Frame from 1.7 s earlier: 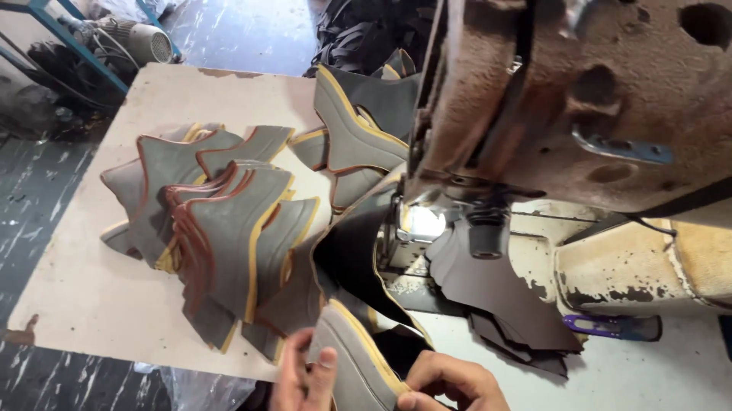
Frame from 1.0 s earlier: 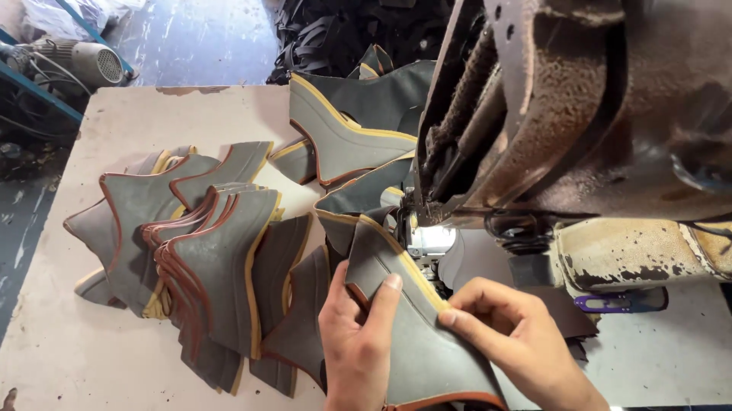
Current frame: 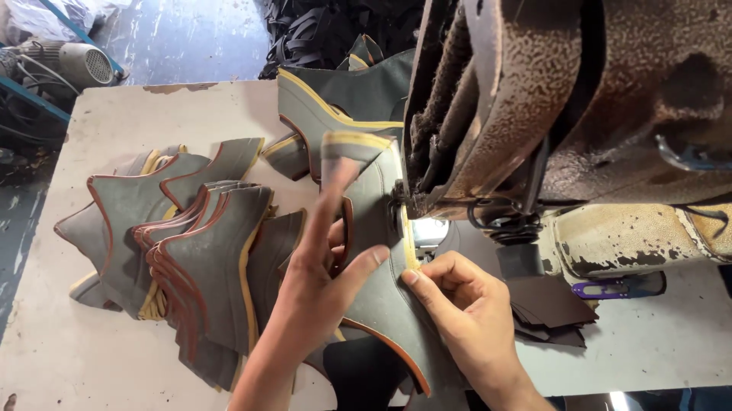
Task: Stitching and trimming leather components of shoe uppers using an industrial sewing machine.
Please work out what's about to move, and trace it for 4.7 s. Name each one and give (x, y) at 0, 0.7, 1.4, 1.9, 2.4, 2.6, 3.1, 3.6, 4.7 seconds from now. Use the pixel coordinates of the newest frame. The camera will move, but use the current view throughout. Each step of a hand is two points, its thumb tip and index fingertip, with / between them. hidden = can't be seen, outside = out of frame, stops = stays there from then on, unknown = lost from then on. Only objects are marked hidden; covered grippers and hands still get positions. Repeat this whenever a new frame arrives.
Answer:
grey leather panel with yellow trim: (383, 297) (392, 307) (414, 309) (429, 335) (420, 334) (398, 317) (388, 285) (393, 271) (374, 227)
left hand: (378, 263)/(350, 173) (384, 292)/(386, 213) (390, 293)/(390, 210) (398, 316)/(391, 224) (395, 314)/(388, 220) (390, 307)/(387, 214) (375, 272)/(389, 201) (373, 248)/(399, 183) (433, 362)/(346, 268)
right hand: (411, 283)/(414, 287) (409, 282)/(406, 283) outside/(731, 341) unknown

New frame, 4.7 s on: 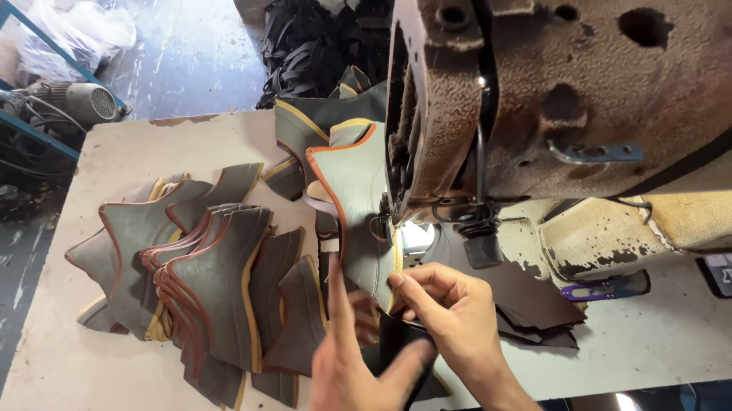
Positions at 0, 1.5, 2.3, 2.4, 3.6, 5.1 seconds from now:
grey leather panel with yellow trim: (361, 208) (313, 226) (313, 226) (313, 226) (313, 226) (361, 176)
dark brown lining piece: (509, 285) (509, 285) (509, 285) (509, 285) (509, 285) (483, 255)
black-lined grey shoe upper: (403, 348) (403, 348) (294, 272) (291, 272) (281, 273) (293, 101)
left hand: (422, 343)/(342, 259) (259, 313)/(242, 290) (219, 295)/(224, 279) (198, 297)/(207, 284) (273, 329)/(254, 265) (298, 132)/(294, 143)
right hand: (401, 287)/(392, 289) (335, 407)/(342, 339) (356, 325)/(350, 323) (362, 317)/(360, 318) (336, 279)/(330, 249) (480, 273)/(512, 251)

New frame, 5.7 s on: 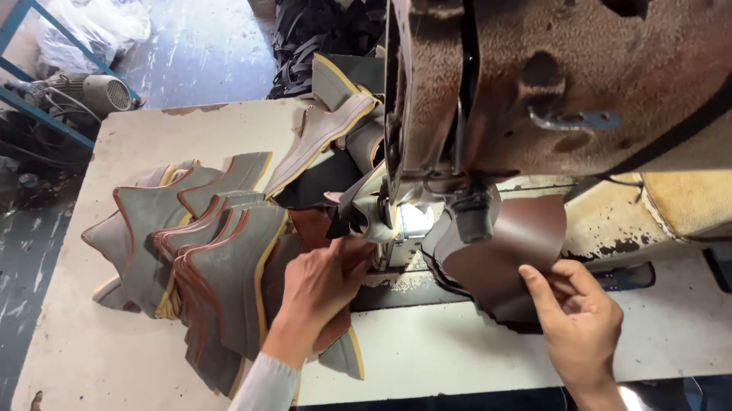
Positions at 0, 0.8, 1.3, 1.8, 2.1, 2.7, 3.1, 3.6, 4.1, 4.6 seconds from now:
grey leather panel with yellow trim: (368, 205) (368, 205) (372, 194) (368, 200) (371, 184) (372, 119) stops
grey leather panel with yellow trim: (326, 285) (372, 324) (397, 347) (390, 348) (392, 354) (366, 338) (367, 301) (363, 286) (366, 262) (354, 212)
dark brown lining piece: (509, 251) (455, 305) (425, 334) (425, 329) (424, 327) hidden hidden hidden hidden hidden
left hand: (363, 266)/(364, 246) (360, 394)/(394, 326) (382, 242)/(347, 178) (374, 243)/(338, 187) (362, 216)/(352, 164) (346, 320)/(366, 322) (363, 280)/(368, 228) (360, 244)/(368, 217) (371, 279)/(371, 215) (363, 222)/(316, 158)
right hand: (528, 278)/(535, 272) (414, 345)/(391, 350) (424, 386)/(426, 381) (429, 392)/(427, 388) (435, 387)/(425, 377) (415, 351)/(407, 354) (407, 360)/(399, 334) (395, 336)/(390, 334) (415, 293)/(404, 293) (414, 273)/(409, 269)

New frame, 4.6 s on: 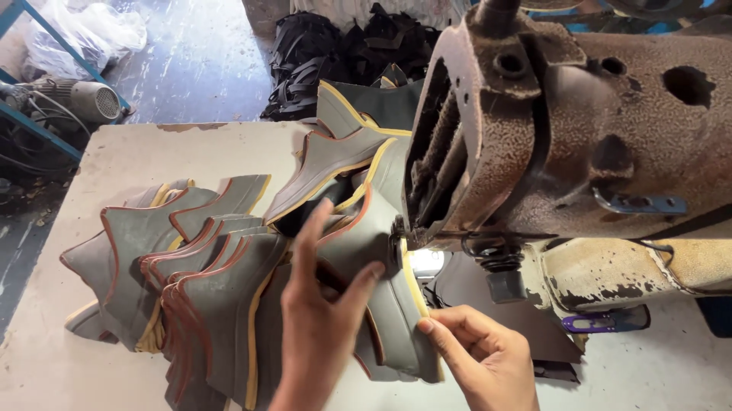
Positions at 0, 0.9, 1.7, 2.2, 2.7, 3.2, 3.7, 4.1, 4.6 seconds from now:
grey leather panel with yellow trim: (377, 280) (349, 208) (347, 220) (347, 220) (347, 220) (347, 220) (347, 220) (347, 220) hidden
grey leather panel with yellow trim: (334, 356) (334, 356) (356, 371) (369, 406) (384, 378) (373, 363) (380, 338) (378, 278) (373, 242)
dark brown lining piece: (486, 297) (478, 292) (431, 348) (394, 330) hidden hidden hidden hidden hidden
left hand: (379, 282)/(334, 214) (390, 255)/(382, 234) outside/(331, 371) (340, 369)/(360, 362) (385, 341)/(401, 292) (382, 306)/(389, 274) (382, 318)/(385, 260) (367, 286)/(370, 245) (385, 321)/(382, 271)
right hand: (427, 333)/(420, 327) (495, 290)/(505, 270) (449, 373)/(437, 361) outside/(401, 392) (401, 410)/(393, 389) (391, 393)/(386, 394) (415, 351)/(404, 350) (428, 330)/(419, 321) (403, 341)/(392, 345)

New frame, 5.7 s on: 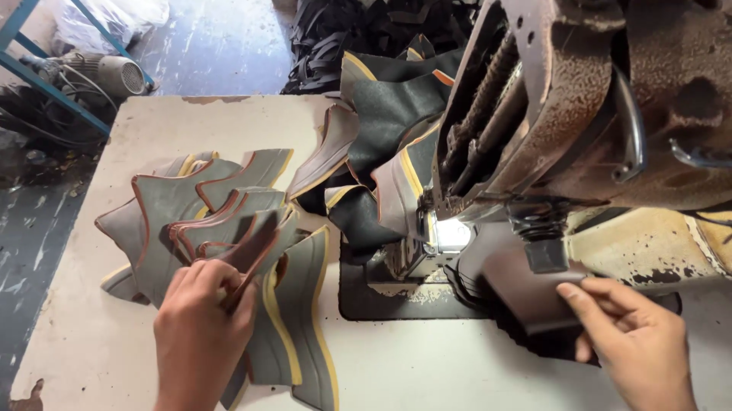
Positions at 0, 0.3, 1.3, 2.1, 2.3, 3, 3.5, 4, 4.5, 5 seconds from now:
grey leather panel with yellow trim: (252, 257) (299, 300) (406, 326) (401, 300) (407, 282) (395, 199) (382, 145) (363, 158) stops
grey leather panel with yellow trim: hidden (354, 239) (354, 239) (354, 239) (354, 239) (354, 239) (354, 239) (371, 287) (320, 350) (344, 358)
grey leather panel with yellow trim: hidden hidden (314, 285) (314, 285) (314, 285) (314, 285) (314, 285) (314, 285) (386, 351) (324, 283)
dark brown lining piece: (528, 285) (460, 312) (435, 247) hidden hidden hidden hidden hidden hidden hidden
dark brown lining piece: hidden (516, 273) (516, 273) (516, 273) (516, 273) (516, 273) (516, 273) (493, 268) (459, 303) (380, 316)
left hand: (252, 290)/(240, 289) (268, 306)/(269, 296) (413, 291)/(421, 255) (411, 249)/(413, 216) (415, 302)/(411, 235) (408, 277)/(410, 241) (411, 234)/(411, 216) (398, 319)/(351, 262) (286, 325)/(363, 293) (319, 387)/(313, 361)
right hand: (569, 304)/(569, 292) (489, 337)/(480, 328) (415, 377)/(411, 363) (429, 339)/(419, 339) (447, 304)/(435, 305) (428, 307)/(424, 308) (436, 271)/(423, 271) (512, 260)/(534, 262) (488, 326)/(485, 317) (376, 353)/(374, 349)

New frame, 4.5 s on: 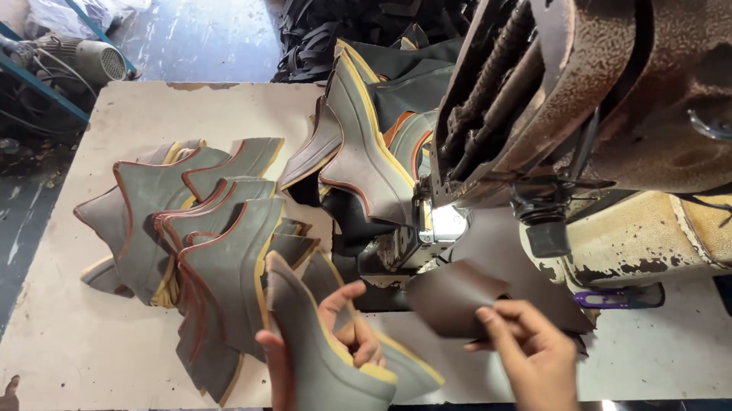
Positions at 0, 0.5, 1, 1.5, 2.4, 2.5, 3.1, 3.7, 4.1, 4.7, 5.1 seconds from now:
grey leather panel with yellow trim: (315, 348) (339, 356) (361, 326) (384, 341) (397, 321) (396, 312) (412, 243) (385, 192) (384, 170) stops
grey leather panel with yellow trim: (383, 348) (317, 280) (317, 280) (317, 280) (317, 280) (317, 280) (317, 280) (317, 280) (317, 280) (367, 338) (325, 297)
dark brown lining piece: (455, 299) (375, 313) hidden hidden hidden hidden hidden hidden hidden hidden hidden
dark brown lining piece: (515, 263) (515, 263) (515, 263) (515, 263) (515, 263) (515, 263) (515, 263) (515, 263) (515, 263) (513, 257) (481, 286)
left hand: (280, 323)/(358, 290) (313, 386)/(307, 359) (342, 345)/(339, 328) (364, 305)/(390, 283) (409, 258)/(409, 226) (406, 249)/(405, 221) (414, 251)/(416, 205) (399, 280)/(400, 237) (411, 224)/(404, 203) (353, 336)/(321, 348) (313, 330)/(308, 331)
right hand: (485, 322)/(482, 313) (372, 351)/(368, 346) (402, 331)/(377, 350) (433, 365)/(424, 350) (416, 356)/(413, 352) (418, 349)/(413, 347) (459, 277)/(454, 276) (415, 303)/(407, 304) (495, 257)/(484, 243) (556, 258)/(558, 244) (508, 313)/(506, 300)

